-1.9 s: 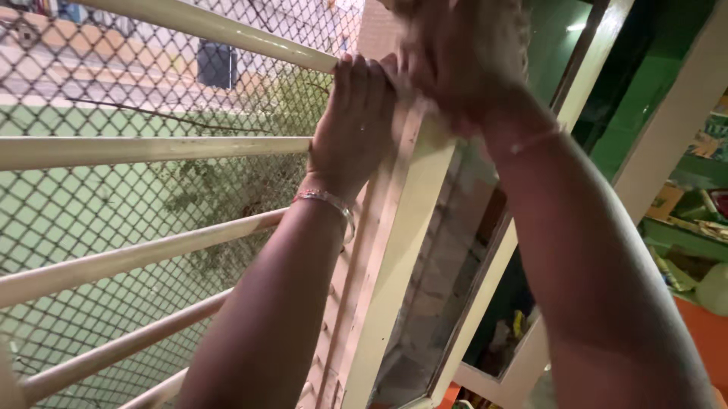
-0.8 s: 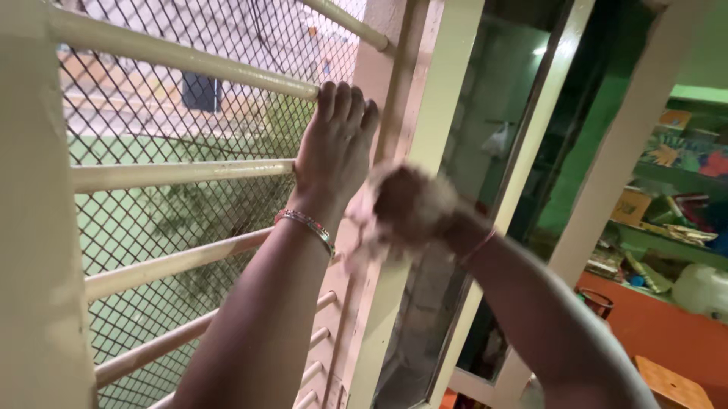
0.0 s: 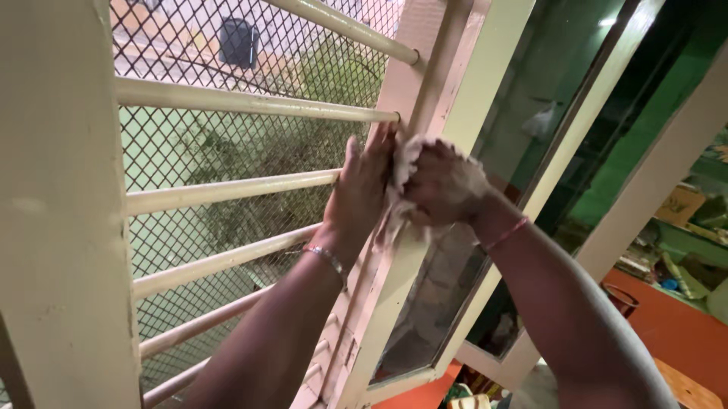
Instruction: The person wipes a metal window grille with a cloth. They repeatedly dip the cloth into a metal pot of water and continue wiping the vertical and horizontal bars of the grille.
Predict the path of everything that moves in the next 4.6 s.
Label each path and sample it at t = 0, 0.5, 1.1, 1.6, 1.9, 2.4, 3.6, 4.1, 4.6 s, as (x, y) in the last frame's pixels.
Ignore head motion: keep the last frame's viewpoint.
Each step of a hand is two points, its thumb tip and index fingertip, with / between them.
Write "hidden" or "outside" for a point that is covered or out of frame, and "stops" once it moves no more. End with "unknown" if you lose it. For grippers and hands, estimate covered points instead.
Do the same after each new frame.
off-white cleaning cloth: (412, 170) (409, 198) (430, 134) (432, 151) (454, 101) (380, 258) outside outside outside
cream-framed glass window shutter: (495, 170) (495, 170) (495, 170) (495, 170) (495, 170) (495, 170) (462, 61) (461, 32) (490, 20)
left hand: (381, 180)/(390, 132) (378, 181)/(383, 147) (402, 190)/(394, 148) (440, 200)/(412, 152) (446, 166)/(422, 110) (381, 297)/(361, 255) outside outside outside
right hand: (407, 206)/(402, 189) (389, 236)/(398, 214) (394, 180)/(390, 148) (392, 183)/(381, 153) (405, 167)/(405, 124) (365, 288)/(350, 262) outside outside outside

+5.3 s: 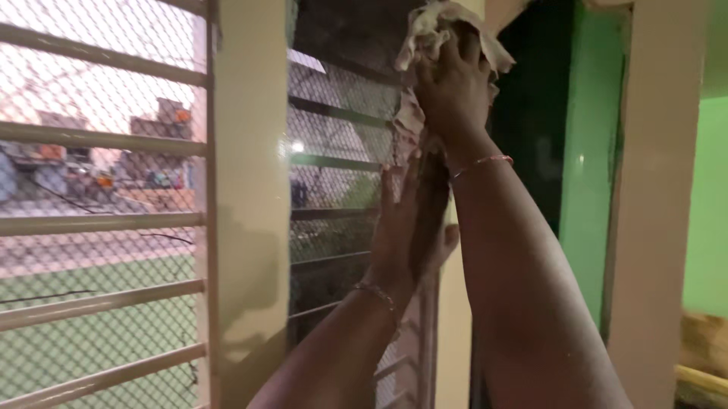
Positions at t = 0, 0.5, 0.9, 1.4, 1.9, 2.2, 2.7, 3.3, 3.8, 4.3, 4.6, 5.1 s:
off-white cleaning cloth: (441, 40) (433, 153) (430, 131) (468, 302) (400, 251) (387, 361) (415, 270) (391, 308) outside (363, 319) outside outside
cream-framed glass window shutter: (347, 204) (332, 214) (344, 237) (396, 263) (423, 295) (421, 308) (415, 319) (389, 366) stops
left hand: (461, 225)/(445, 153) (451, 267)/(438, 260) (439, 293)/(454, 282) (387, 298)/(388, 273) (350, 275)/(335, 232) (341, 271)/(334, 231) (351, 275)/(343, 240) (366, 320)/(349, 272) outside outside outside outside
right hand: (421, 63)/(445, 30) (423, 188)/(426, 148) (419, 155)/(430, 116) (460, 316)/(469, 281) (388, 278)/(388, 236) (362, 397)/(365, 355) (395, 293)/(403, 255) (360, 335)/(361, 320) outside (342, 360)/(334, 334) outside outside

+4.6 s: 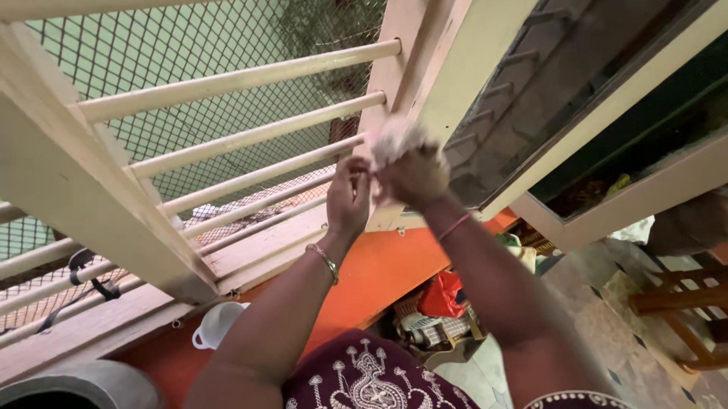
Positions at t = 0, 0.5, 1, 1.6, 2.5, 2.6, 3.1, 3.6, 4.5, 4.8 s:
off-white cleaning cloth: (398, 145) (386, 161) (365, 223) (364, 235) (400, 237) (398, 238) (475, 230) (464, 215) (390, 235) (396, 117)
cream-framed glass window shutter: (529, 97) (529, 97) (529, 97) (529, 97) (535, 109) (542, 111) (578, 121) (576, 113) (549, 79) (525, 58)
left hand: (363, 177)/(362, 164) (348, 181)/(355, 189) (349, 203)/(351, 209) (353, 216)/(354, 220) (386, 236)/(373, 233) (385, 236)/(372, 233) (387, 230)/(373, 223) (388, 230)/(378, 224) (384, 201)/(369, 172) (370, 157)/(333, 128)
right hand: (379, 182)/(378, 161) (368, 185)/(368, 165) (366, 240)/(362, 232) (374, 244)/(360, 228) (407, 236)/(396, 241) (407, 238)/(405, 227) (432, 239)/(452, 224) (443, 224)/(453, 211) (378, 233)/(384, 223) (368, 156)/(387, 125)

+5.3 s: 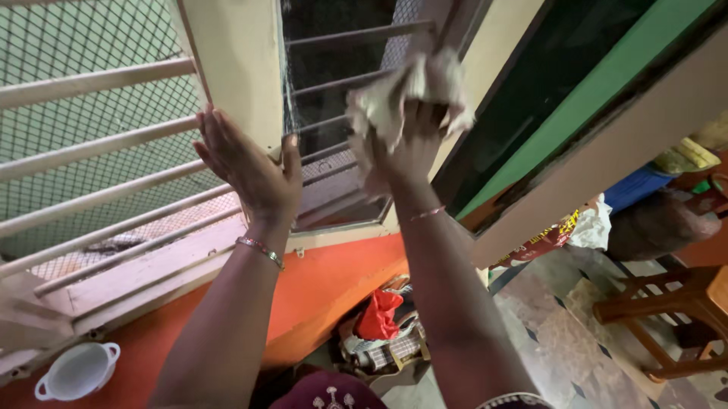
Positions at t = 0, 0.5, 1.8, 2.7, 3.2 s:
off-white cleaning cloth: (407, 100) (382, 228) (359, 245) (260, 159) (202, 32)
cream-framed glass window shutter: (358, 85) (373, 113) (449, 130) (548, 66) (548, 66)
left hand: (290, 137)/(217, 113) (300, 135)/(242, 112) (321, 194)/(329, 159) (243, 174)/(227, 152) outside
right hand: (369, 125)/(412, 84) (357, 242)/(370, 215) (394, 226)/(376, 225) (289, 120)/(300, 122) outside

